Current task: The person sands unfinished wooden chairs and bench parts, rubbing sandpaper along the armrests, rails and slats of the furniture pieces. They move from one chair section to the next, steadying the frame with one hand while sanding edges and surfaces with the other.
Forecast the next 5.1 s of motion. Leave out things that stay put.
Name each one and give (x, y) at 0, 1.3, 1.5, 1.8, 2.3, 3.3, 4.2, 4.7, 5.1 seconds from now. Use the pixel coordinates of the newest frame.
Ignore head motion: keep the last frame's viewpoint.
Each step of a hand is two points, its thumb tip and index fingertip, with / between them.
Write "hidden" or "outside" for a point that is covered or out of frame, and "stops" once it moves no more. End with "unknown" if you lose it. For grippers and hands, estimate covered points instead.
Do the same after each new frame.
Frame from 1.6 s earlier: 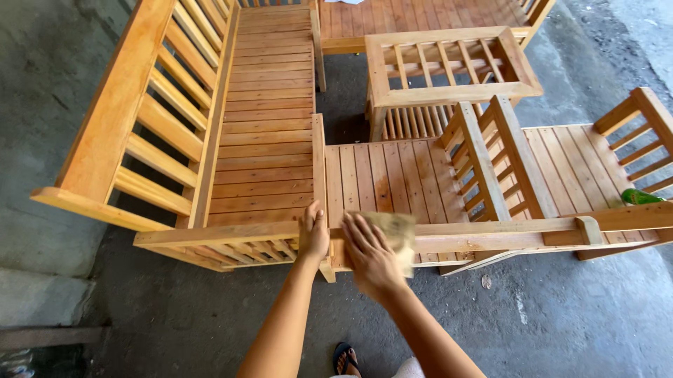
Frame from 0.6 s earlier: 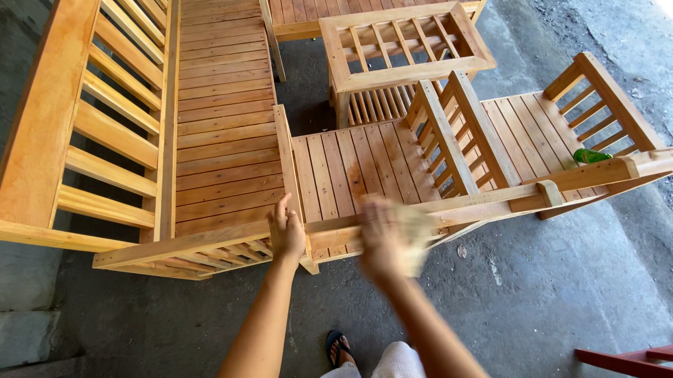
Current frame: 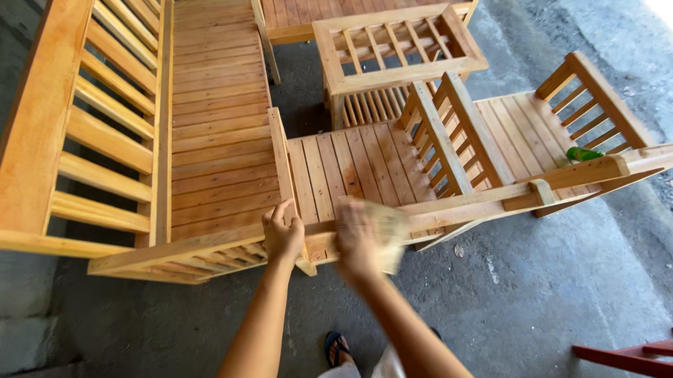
folded sandpaper sheet: (383, 233) (427, 229) (523, 212) (482, 224) (466, 184) (475, 218) (508, 208) (513, 206) (503, 218)
left hand: (293, 219)/(290, 201) (305, 213)/(300, 193) (314, 212)/(307, 195) (379, 219)/(374, 197) (449, 189)/(420, 156) (472, 229)/(479, 219) (523, 211)/(518, 206) (531, 207)/(530, 200) (508, 222)/(507, 213)
right hand: (344, 238)/(341, 205) (400, 233)/(388, 203) (483, 207)/(492, 170) (449, 233)/(441, 195) (482, 198)/(472, 173) (549, 191)/(542, 180) (575, 199)/(571, 191) (541, 199)/(538, 195) (541, 184)/(547, 171)

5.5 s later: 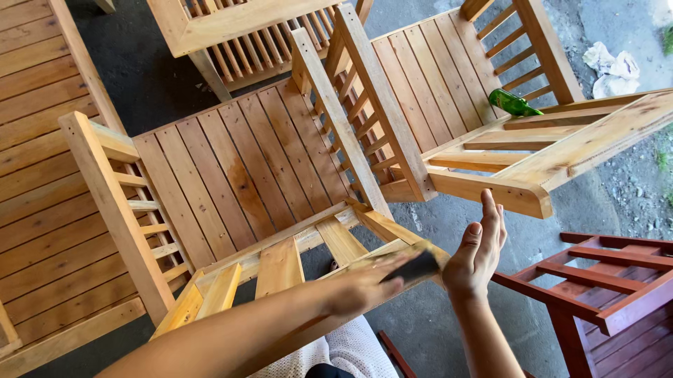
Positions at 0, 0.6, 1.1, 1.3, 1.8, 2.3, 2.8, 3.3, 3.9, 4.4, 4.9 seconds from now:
folded sandpaper sheet: (410, 266) (435, 236) (424, 246) (412, 225) (334, 272) (306, 276) (342, 272) (379, 266) (414, 233) (330, 248) (171, 304)
left hand: (405, 284)/(419, 252) (435, 254)/(450, 235) (416, 253)/(428, 237) (415, 239)/(416, 231) (331, 286)/(331, 274) (298, 287)/(310, 297) (337, 286)/(336, 305) (361, 290)/(373, 274) (407, 252)/(411, 225) (337, 263)/(335, 249) (193, 306)/(190, 295)
right hand: (477, 225)/(487, 193) (488, 225)/(496, 195) (487, 224)/(494, 193) (487, 224)/(494, 194) (484, 225)/(489, 197) (481, 228)/(483, 201) (477, 228)/(482, 201) (482, 230)/(483, 202) (489, 214)/(473, 191) (468, 130)/(428, 119) (429, 132)/(388, 131)

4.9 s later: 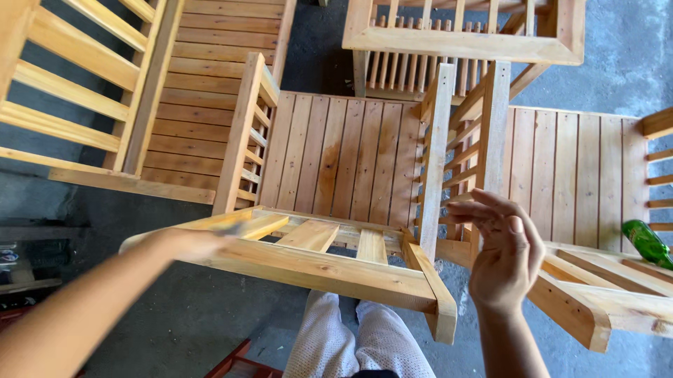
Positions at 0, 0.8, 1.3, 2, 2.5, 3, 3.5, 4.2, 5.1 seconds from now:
folded sandpaper sheet: (229, 228) (313, 202) (335, 266) (345, 263) (373, 271) (355, 267) (299, 245) (182, 205) (234, 231)
left hand: (240, 240)/(244, 232) (274, 193)/(296, 199) (282, 223)/(276, 212) (276, 219)/(276, 210) (273, 221)/(275, 214) (253, 216)/(263, 205) (141, 207)/(134, 206) (49, 308)/(14, 325) (123, 250)/(106, 242)
right hand: (517, 214)/(476, 192) (378, 234)/(367, 210) (335, 275)/(331, 266) (362, 274)/(355, 284) (386, 278)/(380, 280) (369, 276)/(351, 266) (293, 252)/(270, 235) (196, 240)/(154, 220) (242, 261)/(210, 225)

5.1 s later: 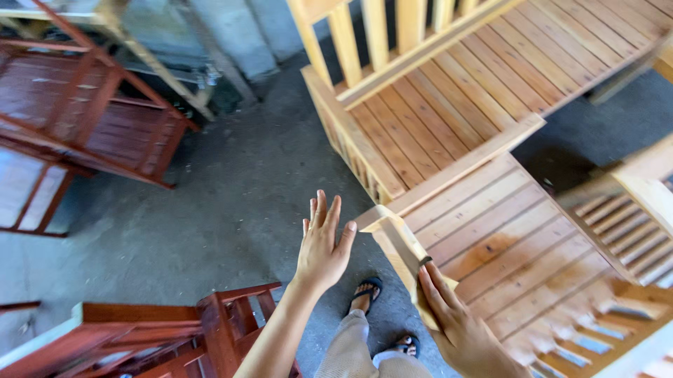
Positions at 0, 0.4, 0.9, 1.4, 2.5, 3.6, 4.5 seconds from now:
folded sandpaper sheet: (433, 286) (423, 286) (409, 268) (400, 281) (382, 236) (368, 232) (383, 232)
left hand: (355, 224)/(339, 197) (378, 196)/(378, 180) (369, 208)/(367, 190) (375, 200)/(377, 185) (369, 197)/(365, 183) stops
right hand: (419, 315)/(416, 259) (418, 293)/(407, 258) (400, 274)/(396, 258) (400, 282)/(390, 255) (377, 250)/(370, 261) (367, 237)/(359, 243) (380, 249)/(373, 229)

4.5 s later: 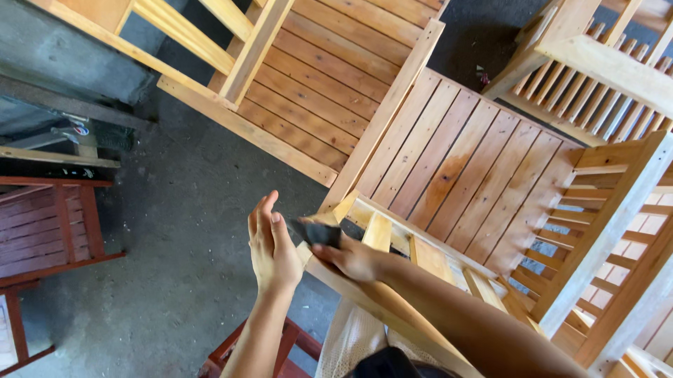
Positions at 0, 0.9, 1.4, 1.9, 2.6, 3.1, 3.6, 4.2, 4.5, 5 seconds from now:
folded sandpaper sheet: (318, 231) (321, 225) (319, 223) (345, 241) (337, 258) (324, 247) (320, 247) (319, 234) (350, 272) (346, 237)
left hand: (275, 212)/(275, 192) (280, 210)/(280, 192) (282, 211)/(281, 192) (286, 211)/(288, 194) (283, 213)/(286, 195) (281, 213)/(277, 191) (277, 211)/(260, 186) (277, 210)/(264, 185) (280, 209)/(272, 185) (280, 210)/(272, 186)
right hand: (320, 256)/(308, 231) (329, 244)/(320, 223) (338, 247)/(324, 233) (351, 253)/(341, 244) (336, 286)/(334, 244) (316, 259)/(301, 228) (307, 265)/(287, 237) (317, 245)/(304, 219) (361, 288)/(336, 268) (353, 255)/(347, 256)

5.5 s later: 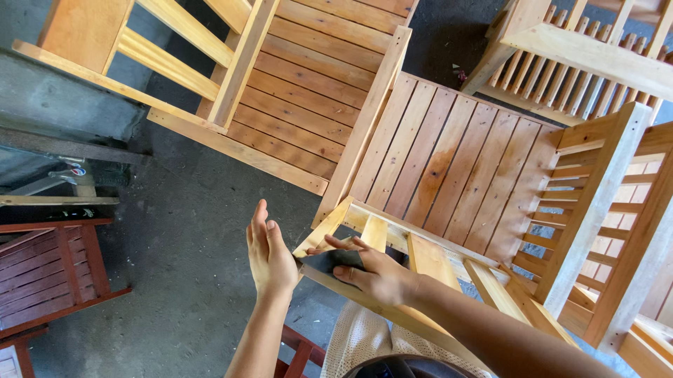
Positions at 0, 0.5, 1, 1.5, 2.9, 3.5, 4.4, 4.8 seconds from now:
folded sandpaper sheet: (331, 259) (333, 236) (371, 278) (421, 294) (574, 377) outside (459, 330) (511, 346)
left hand: (270, 220)/(263, 200) (269, 219)/(262, 200) (266, 221)/(264, 203) (265, 218)/(268, 202) (339, 195)/(349, 187) (332, 208)/(343, 198) (435, 266)/(444, 241) (430, 254)/(436, 228)
right hand: (339, 264)/(320, 251) (345, 263)/(334, 253) (365, 294)/(348, 258) (429, 312)/(412, 284) (512, 373)/(578, 345) outside/(607, 367) (446, 352)/(451, 313) (481, 363)/(479, 328)

